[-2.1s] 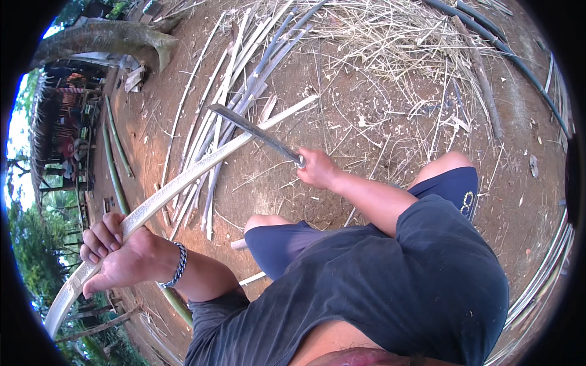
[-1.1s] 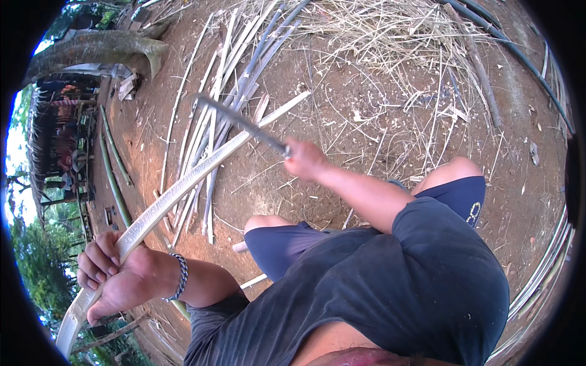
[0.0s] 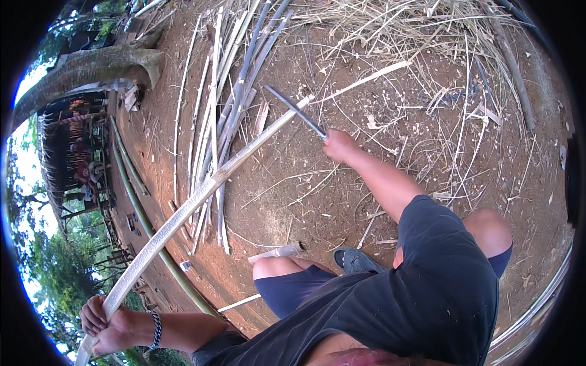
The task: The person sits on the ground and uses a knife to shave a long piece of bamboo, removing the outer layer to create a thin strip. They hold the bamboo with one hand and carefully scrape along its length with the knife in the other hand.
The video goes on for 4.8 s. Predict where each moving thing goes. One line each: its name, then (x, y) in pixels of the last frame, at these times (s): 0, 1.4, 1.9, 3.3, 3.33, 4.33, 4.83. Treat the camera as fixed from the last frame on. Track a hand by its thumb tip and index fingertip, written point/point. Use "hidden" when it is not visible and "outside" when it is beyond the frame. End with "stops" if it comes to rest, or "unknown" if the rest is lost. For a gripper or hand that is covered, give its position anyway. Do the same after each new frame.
long flat bamboo strip: (176, 221) (177, 221) (176, 214) (138, 308) (138, 308) (145, 306) (146, 313)
long knife with orange handle: (301, 115) (321, 117) (328, 113) (201, 193) (206, 187) (203, 210) (249, 163)
left hand: (94, 355)/(95, 335) (95, 345)/(100, 327) (94, 345)/(94, 324) (114, 359)/(114, 347) (114, 359)/(114, 347) (122, 363)/(124, 351) outside/(131, 358)
right hand: (330, 145)/(330, 143) (330, 144)/(332, 140) (341, 146)/(343, 144) (264, 228)/(265, 217) (268, 225)/(269, 215) (271, 232)/(265, 216) (304, 205)/(303, 196)

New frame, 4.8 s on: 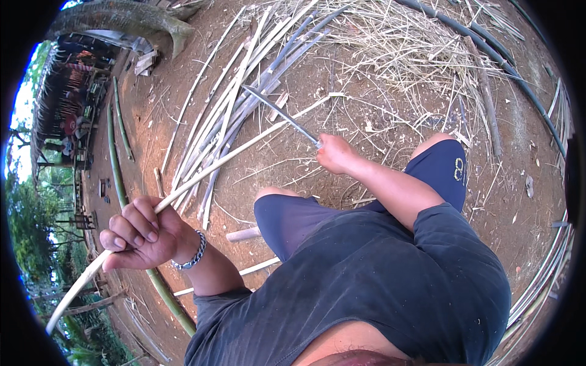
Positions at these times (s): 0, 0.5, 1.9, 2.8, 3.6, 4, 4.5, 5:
long flat bamboo strip: (179, 190) (184, 185) (191, 160) (204, 158) (181, 171) (161, 187) (176, 216) (187, 225)
long knife with orange handle: (287, 118) (286, 118) (296, 110) (329, 109) (342, 109) (322, 99) (261, 136) (287, 126)
left hand: (106, 275)/(124, 250) (99, 265)/(117, 238) (83, 244)/(103, 218) (76, 238)/(96, 223) (88, 235)/(105, 219) (91, 253)/(109, 219) (120, 289)/(142, 260) (138, 307)/(158, 271)
right hand: (321, 159)/(320, 154) (314, 156)/(314, 151) (326, 144)/(324, 140) (349, 133)/(349, 131) (350, 134)/(352, 133) (331, 133)/(334, 130) (308, 171)/(307, 162) (328, 163)/(327, 153)

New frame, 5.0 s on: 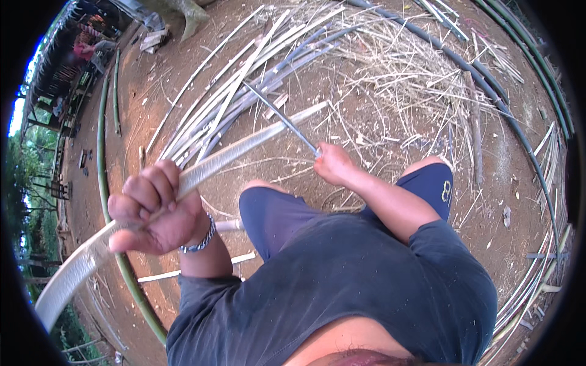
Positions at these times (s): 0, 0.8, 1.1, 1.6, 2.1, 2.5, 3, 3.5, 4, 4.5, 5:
long flat bamboo strip: (190, 178) (132, 212) (132, 213) (188, 184) (202, 175) (212, 162) (225, 156) (229, 157) (226, 157) (181, 147) (174, 160)
long knife with orange handle: (287, 122) (298, 123) (291, 124) (262, 128) (291, 124) (293, 122) (319, 117) (329, 114) (336, 118) (312, 108) (250, 125)
left hand: (114, 260)/(145, 224) (100, 236)/(134, 210) (100, 237)/(135, 210) (104, 257)/(138, 225) (105, 259)/(137, 226) (102, 248)/(131, 224) (90, 244)/(123, 227) (83, 250)/(121, 229) (81, 249)/(121, 228) (82, 217)/(100, 169) (93, 228)/(126, 189)
right hand: (319, 162)/(319, 153) (318, 160)/(321, 155) (315, 161)/(317, 155) (307, 164)/(306, 157) (325, 153)/(323, 149) (329, 147)/(327, 143) (341, 140)/(340, 137) (344, 138)/(345, 136) (350, 140)/(352, 140) (327, 139)/(329, 136) (296, 160)/(295, 150)

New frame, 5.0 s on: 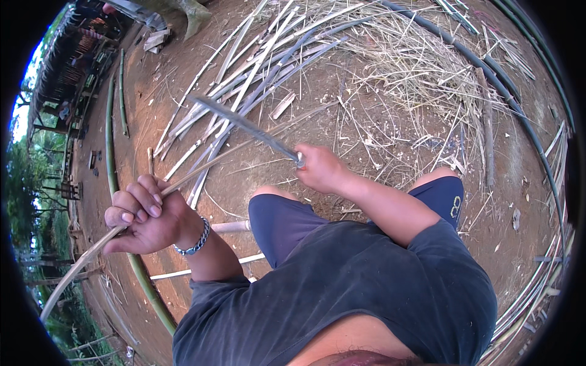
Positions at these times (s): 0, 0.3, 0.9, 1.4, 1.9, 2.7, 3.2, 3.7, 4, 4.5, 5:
long flat bamboo strip: (176, 186) (180, 192) (187, 200) (189, 198) (192, 190) (215, 168) (217, 165) (194, 169) (182, 178) (182, 191) (189, 197)
long knife with orange handle: (255, 133) (240, 139) (291, 123) (306, 120) (290, 121) (336, 112) (332, 115) (351, 114) (303, 121) (288, 123) (286, 124)
left hand: (105, 256)/(131, 221) (112, 265)/(139, 231) (121, 277)/(149, 242) (117, 270)/(146, 236) (114, 272)/(142, 238) (97, 270)/(126, 237) (90, 263)/(117, 233) (97, 245)/(116, 213) (106, 246)/(120, 209) (115, 267)/(132, 222) (119, 274)/(141, 232)
right hand: (304, 167)/(302, 157) (298, 175)/(295, 161) (313, 169)/(314, 161) (330, 159)/(329, 153) (327, 154)/(323, 147) (353, 139)/(353, 135) (358, 138)/(358, 135) (351, 142)/(353, 142) (324, 153)/(326, 148) (316, 168)/(317, 161) (313, 168)/(313, 160)

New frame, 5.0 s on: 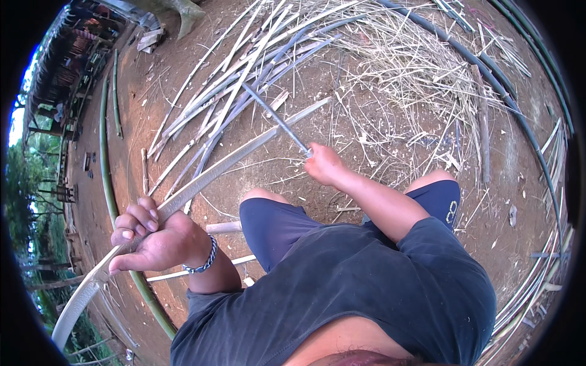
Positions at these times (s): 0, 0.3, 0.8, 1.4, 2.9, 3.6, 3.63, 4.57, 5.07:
long flat bamboo strip: (179, 198) (181, 192) (181, 185) (189, 181) (120, 240) (138, 304) (138, 304) (152, 293) (165, 286)
long knife with orange handle: (279, 121) (280, 118) (279, 121) (299, 114) (340, 115) (328, 131) (327, 132) (306, 168) (321, 174)
left hand: (112, 278)/(132, 234) (108, 275)/(127, 230) (104, 267)/(123, 225) (102, 268)/(121, 230) (83, 281)/(81, 253) (82, 341)/(85, 336) (82, 342)/(85, 336) (152, 293)/(150, 290) (157, 288)/(158, 284)
right hand: (308, 165)/(307, 157) (304, 163)/(306, 153) (315, 157)/(315, 146) (333, 142)/(332, 137) (352, 140)/(355, 141) (350, 153)/(353, 152) (349, 154)/(352, 153) (335, 181)/(342, 180) (338, 183)/(340, 177)

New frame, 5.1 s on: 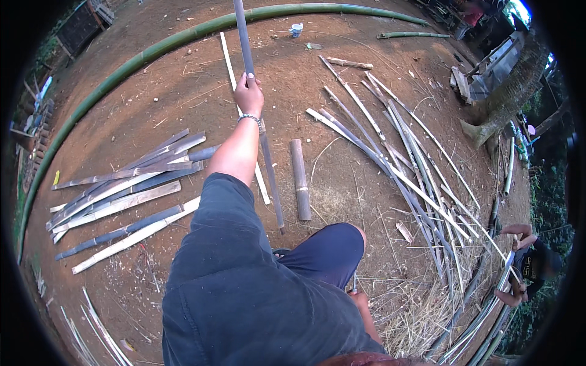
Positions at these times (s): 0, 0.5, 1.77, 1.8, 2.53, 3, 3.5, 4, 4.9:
long flat bamboo strip: (252, 87) (255, 90) (257, 133) (260, 133) (253, 116) (250, 125) (246, 117) (248, 110) (255, 127)
long knife with orange handle: (354, 280) (352, 287) (348, 305) (347, 305) (345, 304) (341, 303) (344, 302) (343, 298) (355, 278)
left hand: (251, 74)/(255, 76) (250, 78)/(247, 75) (276, 225)/(269, 222) (276, 225)/(270, 222) (273, 187)/(276, 193) (273, 208)/(275, 207) (271, 196)/(269, 194) (275, 193)/(273, 192) (286, 225)/(282, 219)
right hand: (347, 295)/(350, 295) (344, 295)/(349, 297) (341, 312)/(346, 314) (340, 312)/(345, 314) (337, 309)/(343, 310) (333, 308)/(340, 309) (337, 308)/(342, 308) (334, 304)/(339, 305) (340, 301)/(344, 302)

